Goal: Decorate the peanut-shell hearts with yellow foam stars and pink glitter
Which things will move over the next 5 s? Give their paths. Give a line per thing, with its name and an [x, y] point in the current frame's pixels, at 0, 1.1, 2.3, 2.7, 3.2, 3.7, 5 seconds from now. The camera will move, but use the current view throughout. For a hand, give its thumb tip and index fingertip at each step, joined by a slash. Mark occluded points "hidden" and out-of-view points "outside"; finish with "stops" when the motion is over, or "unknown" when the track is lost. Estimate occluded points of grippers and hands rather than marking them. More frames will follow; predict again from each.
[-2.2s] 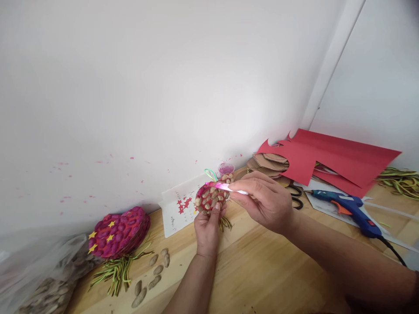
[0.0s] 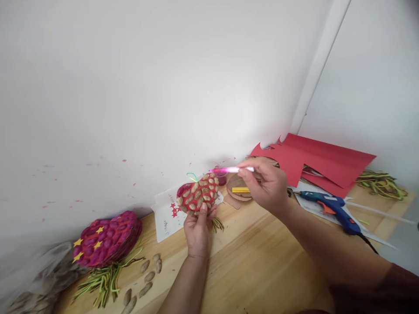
pink and white brush: [231, 170] [223, 162] [221, 199] stops
left hand: [208, 202]/[207, 202] [205, 201]/[204, 201] [210, 204]/[209, 197] [215, 206]/[213, 200] stops
right hand: [241, 170]/[238, 168] [218, 161]/[219, 163] [227, 205]/[221, 199] [224, 214]/[218, 205] [223, 209]/[217, 203] stops

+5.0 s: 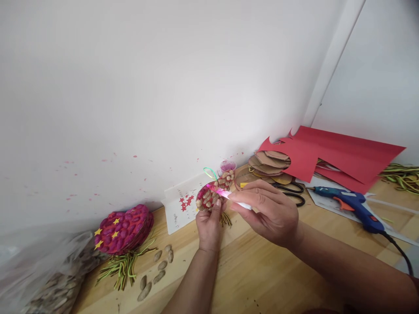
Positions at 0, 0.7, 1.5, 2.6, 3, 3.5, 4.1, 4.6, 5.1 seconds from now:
red peanut-shell heart with green loop: [213, 193] [213, 193] [213, 194] [228, 196] [228, 200] stops
pink and white brush: [230, 196] [231, 196] [232, 193] [244, 168] [247, 171] stops
right hand: [234, 203]/[229, 199] [235, 203]/[232, 200] [235, 199]/[232, 195] [253, 160]/[249, 165] [255, 159]/[251, 166] [253, 159]/[251, 165] stops

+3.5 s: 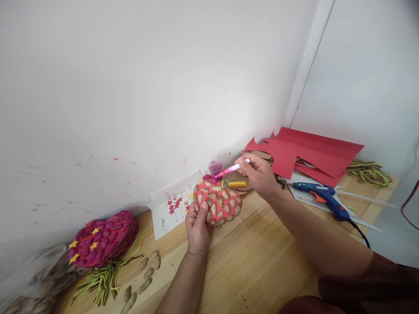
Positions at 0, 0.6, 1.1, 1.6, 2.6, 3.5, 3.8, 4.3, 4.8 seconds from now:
red peanut-shell heart with green loop: [217, 201] [217, 200] [217, 200] [217, 200] [218, 199] [216, 195] [215, 194] [213, 193] [210, 193]
pink and white brush: [232, 168] [232, 169] [232, 169] [232, 171] [231, 169] [220, 181] [221, 182] [221, 184] [218, 192]
left hand: [206, 201]/[204, 190] [206, 202]/[205, 192] [206, 202]/[204, 190] [207, 201]/[203, 189] [208, 201]/[206, 192] [218, 201]/[212, 203] [219, 202]/[215, 206] [216, 202]/[215, 206] [214, 203]/[213, 211]
right hand: [237, 159]/[236, 165] [236, 159]/[236, 165] [238, 159]/[236, 165] [236, 160]/[235, 166] [237, 162]/[235, 167] [227, 181]/[222, 179] [225, 184]/[220, 182] [224, 189]/[218, 186] [222, 194]/[218, 192]

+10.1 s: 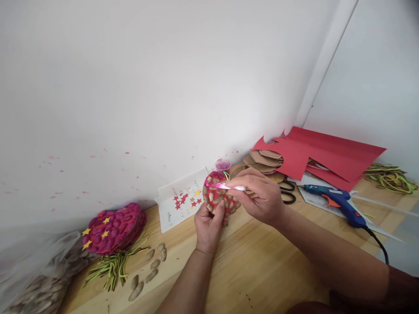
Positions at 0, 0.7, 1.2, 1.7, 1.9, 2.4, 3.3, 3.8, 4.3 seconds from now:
pink and white brush: [225, 186] [226, 185] [228, 180] [226, 183] [228, 180] [226, 182] [229, 181] [230, 178] [227, 181]
right hand: [231, 188]/[227, 185] [233, 185]/[229, 183] [235, 182]/[230, 181] stops

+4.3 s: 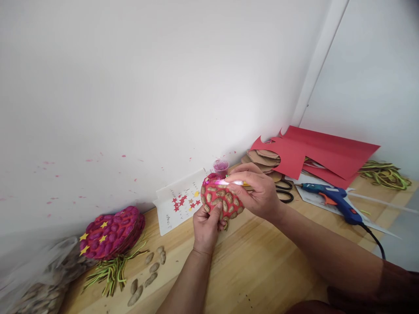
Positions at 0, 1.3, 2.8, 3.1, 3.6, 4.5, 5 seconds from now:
red peanut-shell heart with green loop: [222, 195] [221, 193] [220, 192] [220, 192] [219, 192] [215, 190] [215, 191]
pink and white brush: [224, 182] [228, 180] [231, 179] [232, 178] [231, 179] [232, 181] [231, 185]
left hand: [221, 203]/[219, 213] [221, 202]/[219, 212] [220, 202]/[220, 205] [220, 202]/[220, 205] [219, 202]/[220, 205] [215, 201]/[216, 203] [215, 201]/[217, 204]

